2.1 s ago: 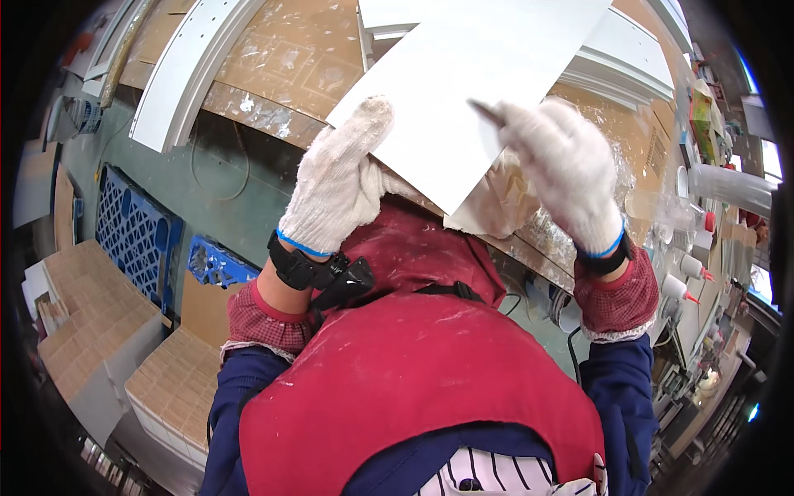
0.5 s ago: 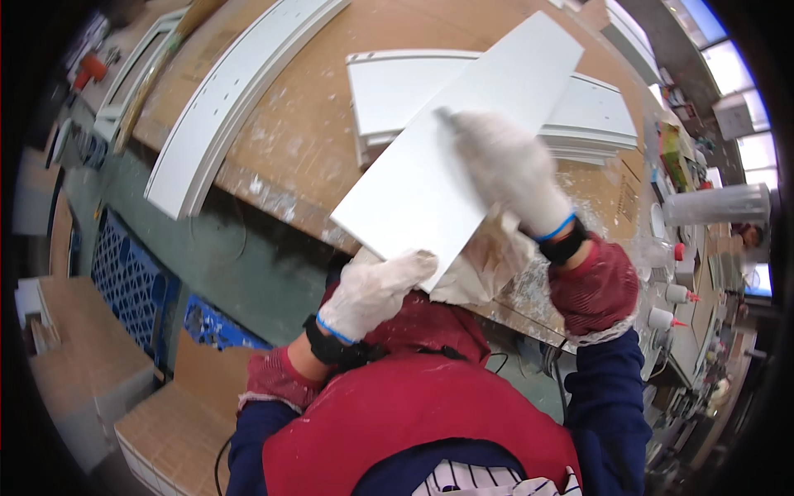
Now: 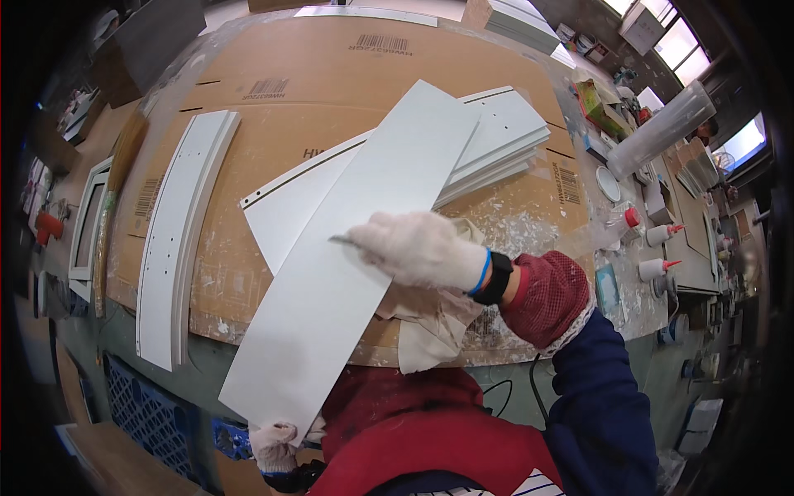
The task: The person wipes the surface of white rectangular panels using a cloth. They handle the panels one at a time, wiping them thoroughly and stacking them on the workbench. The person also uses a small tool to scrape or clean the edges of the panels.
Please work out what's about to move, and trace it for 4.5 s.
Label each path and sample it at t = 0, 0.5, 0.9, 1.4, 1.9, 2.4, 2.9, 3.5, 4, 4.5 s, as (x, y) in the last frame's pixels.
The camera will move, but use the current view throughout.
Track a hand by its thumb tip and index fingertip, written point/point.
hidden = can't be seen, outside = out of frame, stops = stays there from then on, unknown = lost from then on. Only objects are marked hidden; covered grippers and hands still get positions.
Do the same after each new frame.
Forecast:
white rectangular panel: (354, 248) (363, 242) (370, 247) (368, 239) (352, 237) (361, 237) (366, 243) (367, 239) (350, 232) (350, 229)
small metal scraper blade: (346, 241) (441, 116) (426, 94) (497, 105) hidden hidden hidden hidden (523, 227) (523, 227)
cream wiping cloth: (434, 316) (434, 316) (434, 316) (434, 316) (434, 316) (433, 266) (466, 162) (483, 141) (470, 308) (470, 308)
clear plastic bottle with red cap: (602, 232) (602, 232) (602, 232) (602, 232) (602, 232) (602, 232) hidden hidden (594, 234) (581, 175)
left hand: (288, 426)/(293, 398) (244, 426)/(249, 413) (234, 429)/(237, 415) (232, 419)/(236, 408) (222, 401)/(222, 389) (234, 406)/(214, 388) (227, 406)/(217, 396) (227, 403)/(223, 395) (215, 399)/(205, 386) (205, 394)/(202, 386)
right hand: (372, 249)/(360, 234) (453, 132)/(450, 125) (441, 106)/(441, 97) (497, 112)/(503, 110) (471, 246)/(483, 206) (443, 237)/(436, 213) (491, 127)/(492, 117) (519, 120)/(525, 116) (599, 242)/(613, 246) (555, 183)/(581, 152)

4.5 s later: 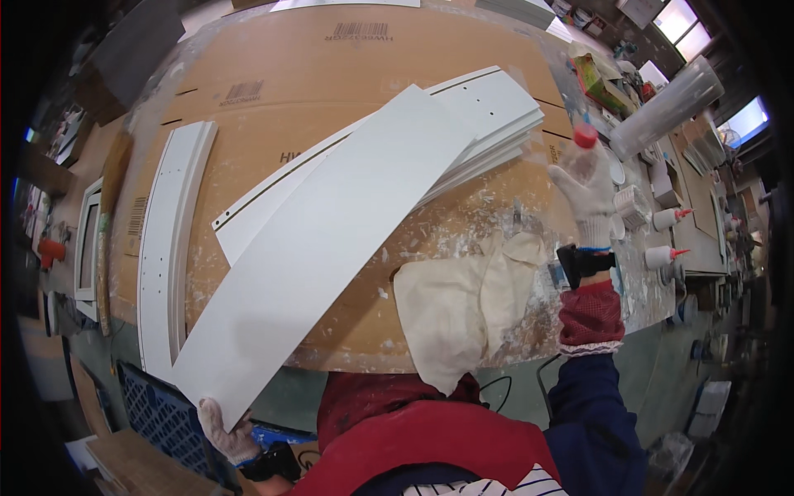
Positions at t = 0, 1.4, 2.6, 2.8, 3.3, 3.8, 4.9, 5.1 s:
white rectangular panel: (335, 229) (328, 228) (356, 251) (367, 246) (329, 273) (298, 299) (304, 276) (312, 252)
cream wiping cloth: (462, 308) (462, 308) (428, 117) (454, 96) (336, 196) (423, 146) (317, 186) (309, 196)
clear plastic bottle with red cap: (576, 164) (584, 193) (596, 191) stops
left hand: (205, 405)/(203, 397) (235, 416)/(202, 404) (246, 428)/(222, 421) (240, 433)/(224, 420) (263, 415)/(241, 403) (262, 400)/(234, 378) (236, 412)/(206, 385) (239, 391)/(200, 376)
right hand: (548, 171)/(576, 136) (577, 183)/(606, 168) (439, 153)/(433, 129) (454, 129)/(448, 107) (356, 241)/(341, 229) (397, 175)/(397, 165) (314, 216)/(326, 211) (312, 235)/(321, 234)

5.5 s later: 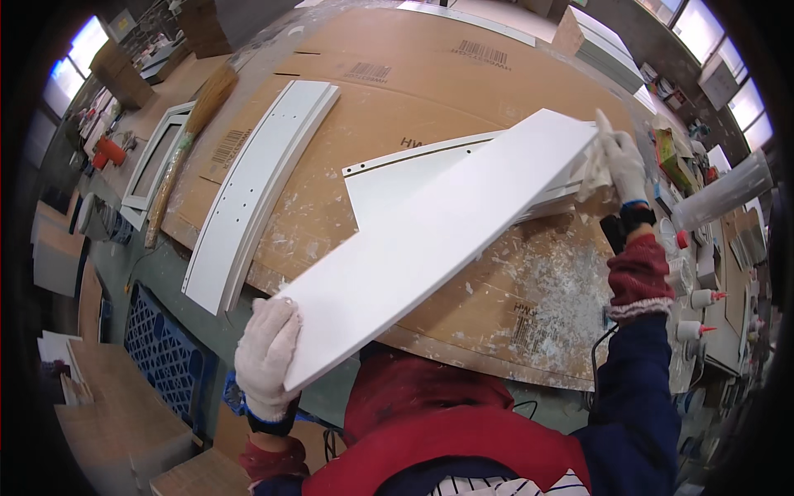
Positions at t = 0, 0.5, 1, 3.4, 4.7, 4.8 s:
white rectangular panel: (459, 223) (400, 220) (399, 242) (241, 191) (247, 186) (247, 186)
white rectangular panel: (422, 174) (422, 174) (422, 174) (422, 174) (494, 174) (493, 171)
cream wiping cloth: (595, 161) (530, 152) (354, 301) (549, 171) (607, 188) (609, 180)
left hand: (308, 343)/(296, 317) (302, 338)/(302, 316) (262, 333)/(310, 293) (191, 298)/(196, 285) (403, 249)/(366, 193) (398, 248)/(361, 192)
right hand: (607, 134)/(609, 135) (537, 139)/(538, 128) (398, 343)/(377, 339) (551, 133)/(549, 136) (619, 160)/(623, 160) (618, 152)/(618, 156)

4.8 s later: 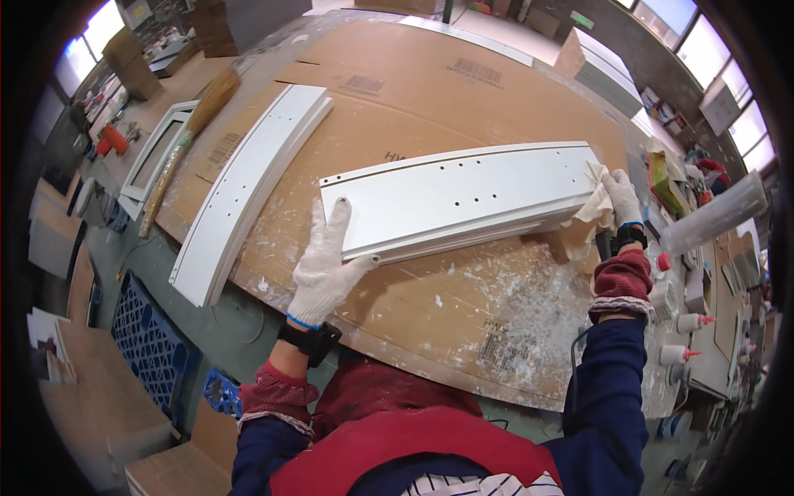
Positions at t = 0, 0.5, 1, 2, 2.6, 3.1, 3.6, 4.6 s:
white rectangular panel: (471, 188) (457, 217) (443, 223) (424, 207) (391, 232) (389, 234) (409, 239) (372, 263)
cream wiping cloth: (594, 202) (588, 217) (567, 206) (364, 226) (378, 237) (482, 195) (505, 190) (317, 244)
left hand: (371, 258)/(339, 202) (331, 273)/(293, 238) (297, 254)/(330, 242) (350, 289)/(350, 260) (363, 305)/(364, 274) (359, 309)/(356, 282) (365, 314)/(370, 297) (348, 307)/(366, 299)
right hand: (605, 174)/(605, 178) (601, 187)/(601, 180) (562, 179)/(568, 176) (392, 280)/(356, 231) (368, 217)/(365, 208) (467, 178)/(463, 169) (496, 176)/(498, 171) (337, 244)/(327, 241)

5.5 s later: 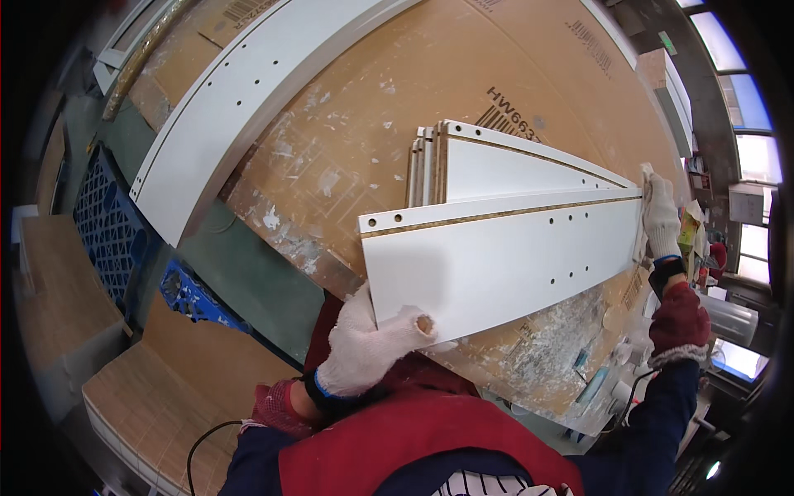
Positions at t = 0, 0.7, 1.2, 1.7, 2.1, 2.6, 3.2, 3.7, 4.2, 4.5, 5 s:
white rectangular panel: (540, 257) (547, 224) (573, 206) (527, 247) (541, 265) (526, 284) (550, 262) (555, 268) (556, 234) (519, 227) (516, 210)
cream wiping cloth: (646, 205) (651, 249) (501, 296) (630, 204) (385, 327) (588, 239) (404, 348) (402, 359) (451, 323) (575, 209) (647, 199)
left hand: (424, 316)/(418, 279) (377, 267)/(412, 240) (403, 343)/(379, 268) (392, 346)/(390, 313) (368, 313)/(409, 283) (429, 356)/(434, 306) (300, 294)/(415, 263) (314, 293)/(426, 271) (410, 325)/(425, 309) (378, 332)/(389, 315) (359, 335)/(362, 311)
right hand: (648, 186)/(648, 174) (687, 246)/(682, 239) (443, 376)/(447, 360) (648, 167)/(650, 158) (445, 356)/(429, 325) (596, 191)/(590, 169) (421, 340)/(406, 322) (446, 330)/(430, 306) (516, 295)/(513, 275) (610, 198)/(611, 183) (677, 201)/(675, 198)

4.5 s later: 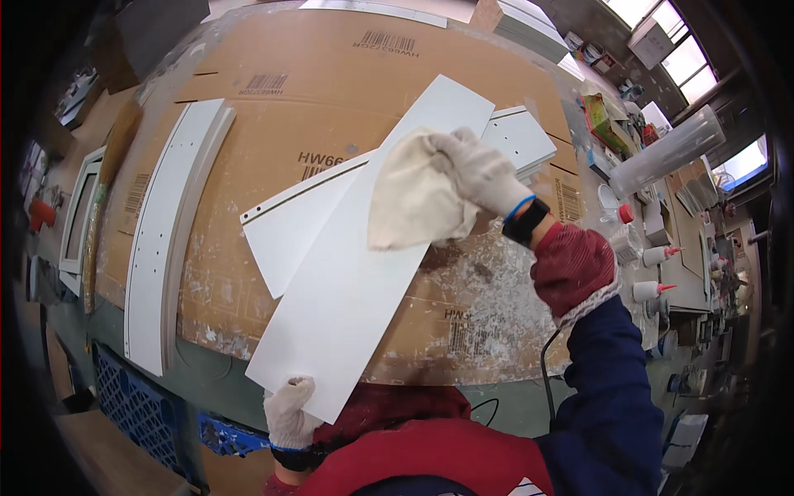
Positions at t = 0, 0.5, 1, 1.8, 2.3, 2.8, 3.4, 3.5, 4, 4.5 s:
white rectangular panel: (372, 242) (379, 228) (368, 221) (362, 231) (369, 237) (372, 234) (379, 246) (377, 246) (379, 256) (352, 267)
small metal scraper blade: (522, 253) (522, 253) (518, 247) (511, 238) (499, 239) (404, 198) (482, 100) (449, 121) (500, 89) (402, 112)
cream wiping cloth: (416, 192) (506, 123) (455, 334) stops
left hand: (301, 379)/(305, 364) (298, 388)/(295, 370) (275, 386)/(273, 368) (259, 389)/(266, 374) (269, 399)/(272, 387) (257, 400)/(261, 382) (250, 410)/(249, 387) (252, 412)/(252, 390) (263, 404)/(266, 393) (279, 356)/(301, 332)
right hand: (438, 158)/(436, 145) (535, 98)/(537, 98) (494, 274)/(508, 263) (510, 251)/(518, 249) (506, 253)/(514, 249) (440, 210)/(435, 203) (497, 118)/(501, 115) (471, 137)/(474, 132) (505, 93)/(508, 88) (418, 121)/(420, 113)

